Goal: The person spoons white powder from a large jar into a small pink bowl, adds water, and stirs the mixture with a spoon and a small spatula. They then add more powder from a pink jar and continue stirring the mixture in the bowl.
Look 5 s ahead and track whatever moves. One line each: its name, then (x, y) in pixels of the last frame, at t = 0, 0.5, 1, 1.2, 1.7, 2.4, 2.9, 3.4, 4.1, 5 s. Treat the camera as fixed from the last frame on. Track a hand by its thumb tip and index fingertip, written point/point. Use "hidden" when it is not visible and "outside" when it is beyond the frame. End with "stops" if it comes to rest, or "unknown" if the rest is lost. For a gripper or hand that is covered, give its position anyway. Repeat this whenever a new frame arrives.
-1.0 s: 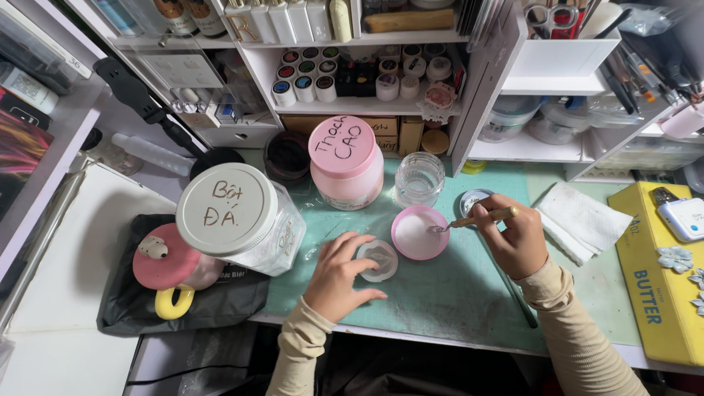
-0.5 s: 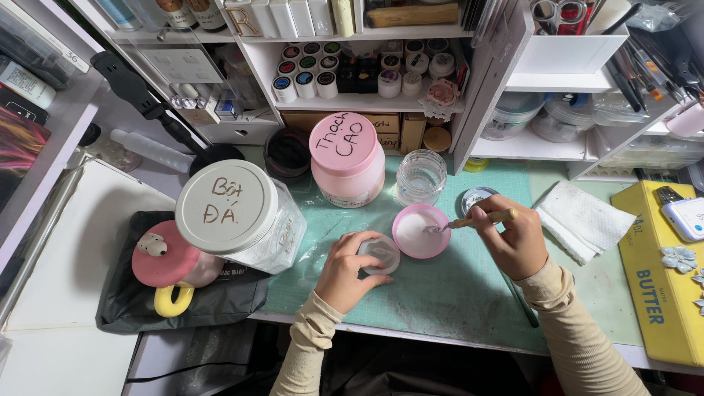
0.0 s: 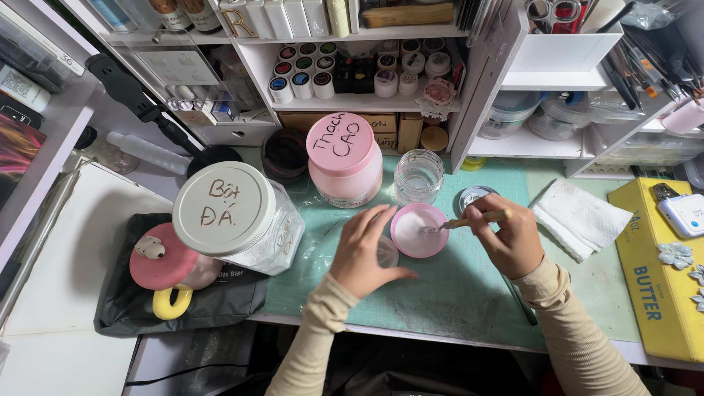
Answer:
small pink bowl: (419, 230) (422, 233) (394, 232) (375, 235) (354, 243) (356, 243) (355, 243) (352, 242) stops
small wooden-handled spatula: (465, 222) (463, 223) (436, 219) (418, 213) (405, 227) (396, 222) (403, 215) (398, 220) (398, 227) (393, 226)
left hand: (414, 277)/(391, 208) (433, 259)/(407, 203) (408, 264)/(372, 200) (392, 267)/(355, 200) (375, 274)/(340, 211) (375, 274)/(342, 212) (375, 271)/(341, 211) stops
right hand: (474, 209)/(472, 214) (474, 211)/(471, 215) (451, 204)/(446, 209) (427, 202)/(425, 203) (408, 220)/(407, 218) (406, 218)/(404, 216) (406, 210)/(405, 212) (396, 216)/(394, 218) (390, 217)/(388, 221) (387, 222)/(385, 222)

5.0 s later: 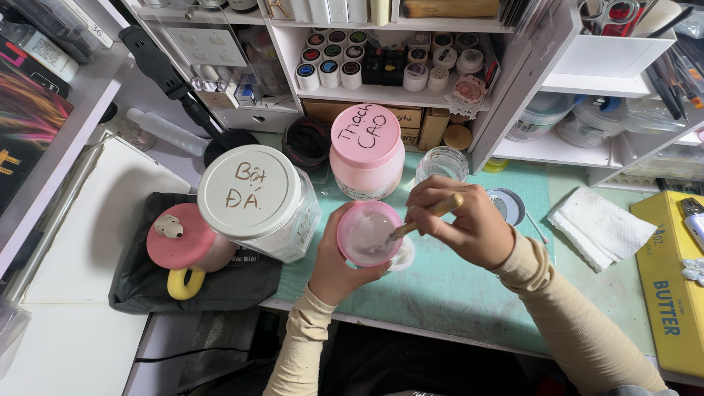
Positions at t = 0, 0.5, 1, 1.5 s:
small wooden-handled spatula: (421, 220) (437, 202) (431, 207) (425, 216)
left hand: (389, 264)/(359, 203) (374, 265)/(352, 206) stops
right hand: (416, 215)/(412, 215) (443, 191)/(438, 194) (429, 202)/(429, 199) (417, 214)/(415, 212)

